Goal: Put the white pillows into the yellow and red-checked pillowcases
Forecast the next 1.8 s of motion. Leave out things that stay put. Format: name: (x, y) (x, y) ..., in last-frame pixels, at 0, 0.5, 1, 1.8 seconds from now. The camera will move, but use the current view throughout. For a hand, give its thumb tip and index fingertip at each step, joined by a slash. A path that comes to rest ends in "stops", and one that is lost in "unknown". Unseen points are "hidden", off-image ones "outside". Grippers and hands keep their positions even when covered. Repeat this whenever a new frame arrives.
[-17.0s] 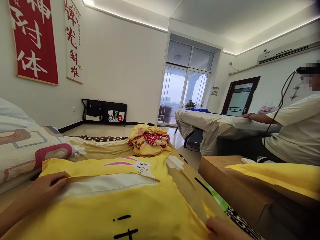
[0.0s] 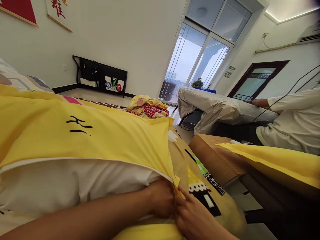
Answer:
right hand: (179, 221)/(178, 223) (177, 210)/(179, 210) (178, 209)/(180, 215) (183, 210)/(184, 216)

